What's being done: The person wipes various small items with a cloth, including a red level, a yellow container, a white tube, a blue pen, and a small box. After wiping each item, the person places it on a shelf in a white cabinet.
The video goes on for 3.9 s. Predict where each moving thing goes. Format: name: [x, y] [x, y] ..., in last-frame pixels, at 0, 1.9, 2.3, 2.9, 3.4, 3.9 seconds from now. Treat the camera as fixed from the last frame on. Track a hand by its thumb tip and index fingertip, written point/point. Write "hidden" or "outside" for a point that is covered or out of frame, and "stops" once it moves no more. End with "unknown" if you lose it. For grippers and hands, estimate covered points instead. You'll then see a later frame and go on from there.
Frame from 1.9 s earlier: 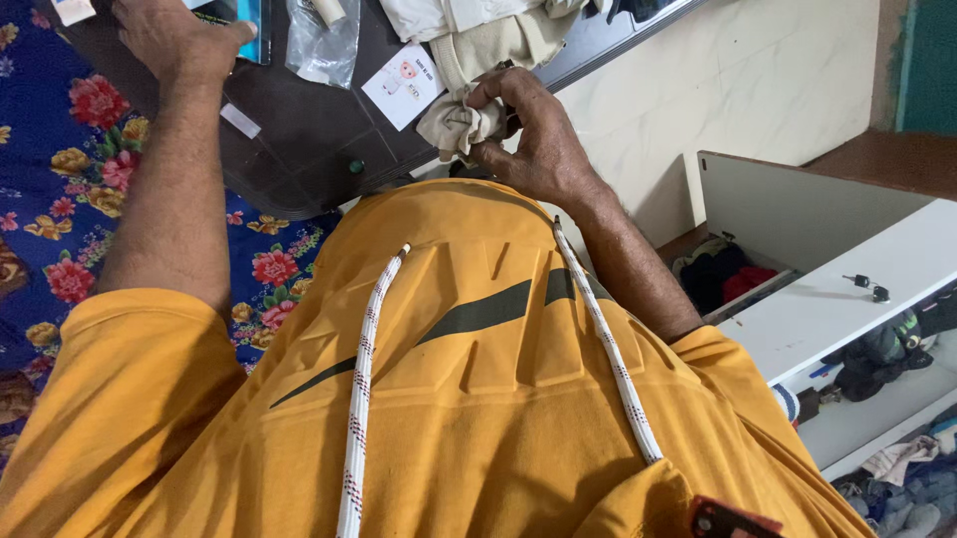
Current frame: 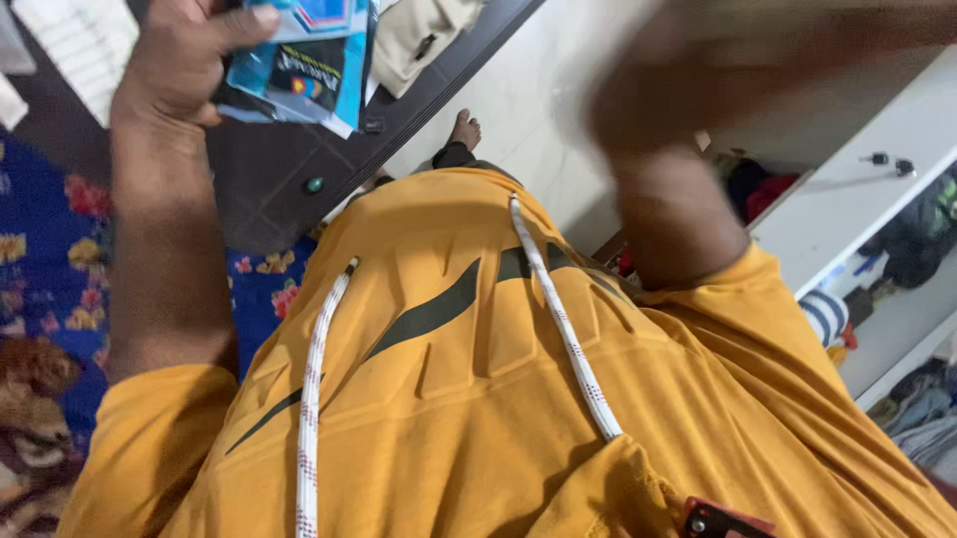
beige wiping cloth: hidden outside [602, 69] [842, 42] [882, 9] hidden
blue and black plastic packet: [302, 60] outside outside outside outside outside
left hand: [288, 12]/outside outside outside outside outside outside
right hand: [438, 41]/[424, 35] outside outside outside outside outside

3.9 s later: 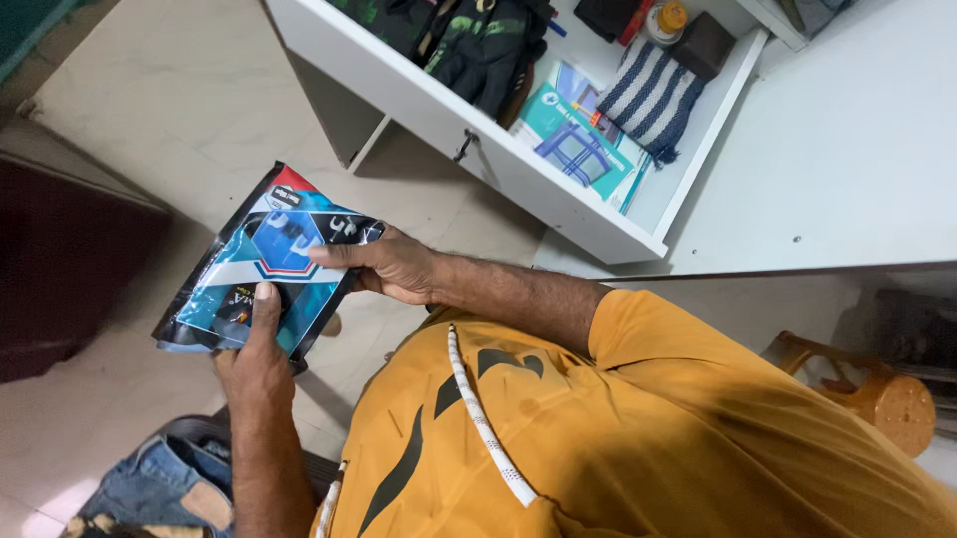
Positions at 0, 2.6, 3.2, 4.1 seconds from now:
beige wiping cloth: hidden [314, 174] [246, 206] outside
blue and black plastic packet: [266, 266] hidden outside outside
left hand: [268, 293]/[267, 284] [308, 161]/[287, 153] [239, 220]/[201, 198] outside/[89, 518]

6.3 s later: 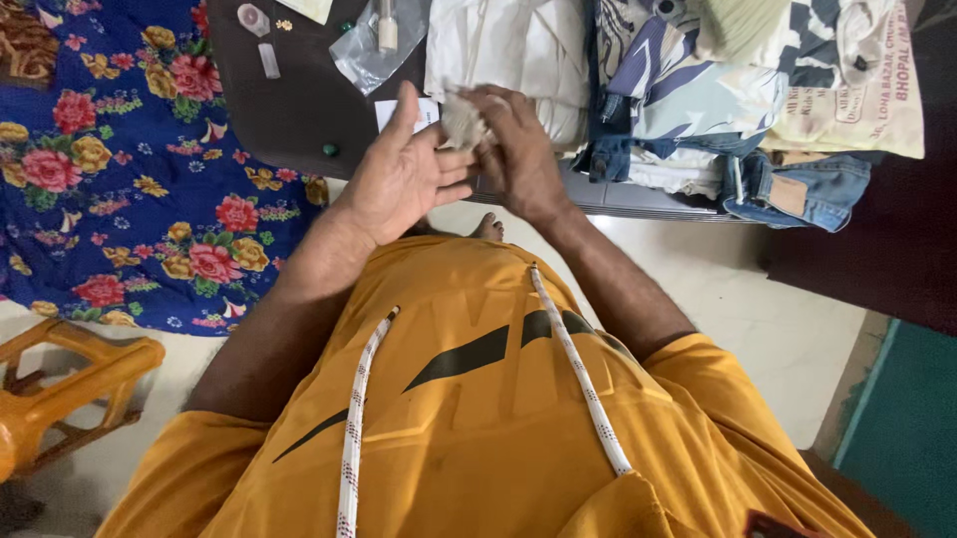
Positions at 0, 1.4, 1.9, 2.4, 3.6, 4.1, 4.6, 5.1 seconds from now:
beige wiping cloth: [462, 123] [442, 121] [428, 93] outside [442, 131] [578, 125] [572, 100] [487, 52]
white moisturizer tube: hidden outside outside outside [412, 98] [510, 85] [521, 48] [434, 76]
left hand: [401, 99]/[471, 128] outside outside outside [459, 117]/[455, 71] [501, 161]/[504, 33] [525, 108]/[531, 13] [428, 5]/[482, 13]
right hand: [477, 137]/[470, 96] [436, 124]/[458, 112] [443, 94]/[456, 82] [385, 30]/outside [484, 122]/[496, 97] [587, 116]/[536, 72] [555, 103]/[548, 73] [477, 69]/[509, 46]

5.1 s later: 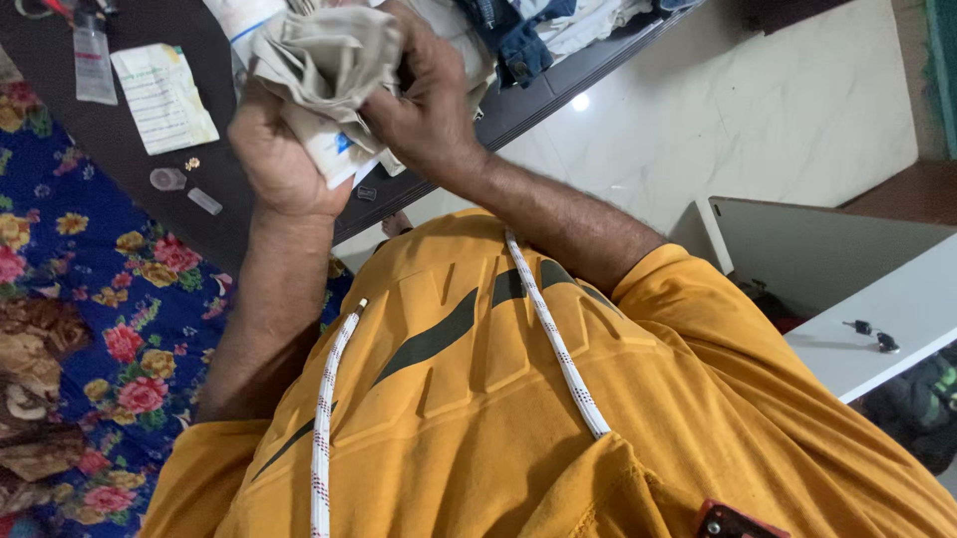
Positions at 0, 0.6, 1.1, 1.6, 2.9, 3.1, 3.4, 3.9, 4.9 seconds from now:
beige wiping cloth: [326, 60] [211, 130] [212, 129] [181, 140] [121, 142] [153, 167] [196, 202] [206, 138] [62, 172]
white moisturizer tube: [307, 117] [241, 46] [245, 106] [249, 157] [217, 149] [205, 148] [166, 135] [119, 112] [102, 76]
left hand: [249, 63]/[299, 28] [132, 25]/outside [164, 40]/[228, 42] [126, 71]/[200, 53] [102, 83]/[163, 79] [95, 85]/[159, 82] [22, 88]/[99, 99] outside/[97, 81] [7, 116]/[72, 60]
right hand: [331, 81]/[338, 38] [295, 201]/[221, 154] [246, 134]/[182, 79] [258, 176]/[179, 147] [228, 172]/[157, 141] unknown

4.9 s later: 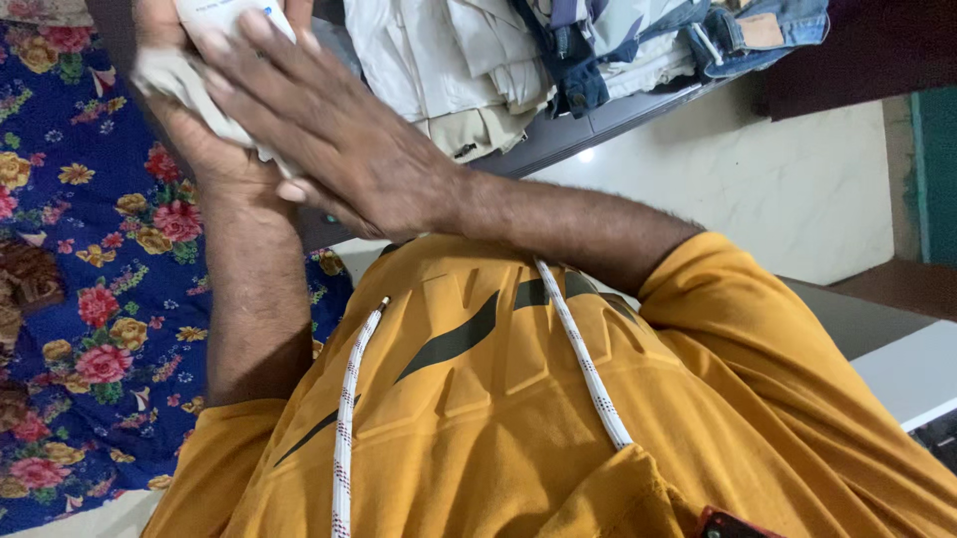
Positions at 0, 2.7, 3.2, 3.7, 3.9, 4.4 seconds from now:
beige wiping cloth: [187, 93] hidden hidden [279, 10] [187, 64] outside
white moisturizer tube: [232, 18] hidden hidden hidden outside [213, 34]
left hand: [140, 34]/outside [131, 86]/outside unknown

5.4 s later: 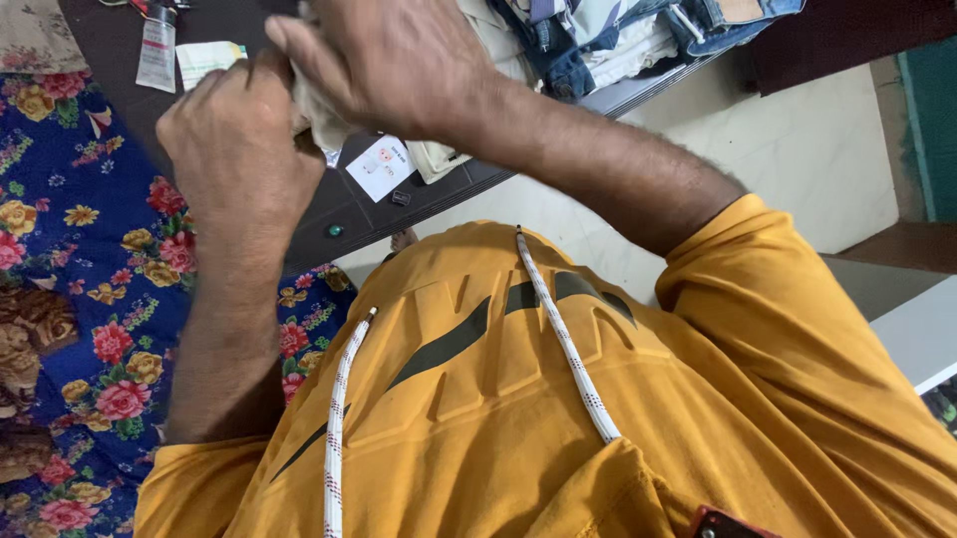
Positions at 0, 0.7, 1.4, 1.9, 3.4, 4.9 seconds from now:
beige wiping cloth: hidden [329, 74] [286, 35] [311, 66] outside [716, 226]
white moisturizer tube: hidden hidden [339, 106] [260, 33] [280, 93] [743, 120]
left hand: [322, 100]/[289, 77] [295, 101]/[274, 74] [337, 99]/[297, 64] [331, 93]/[291, 12] [171, 4]/outside [769, 45]/[768, 37]

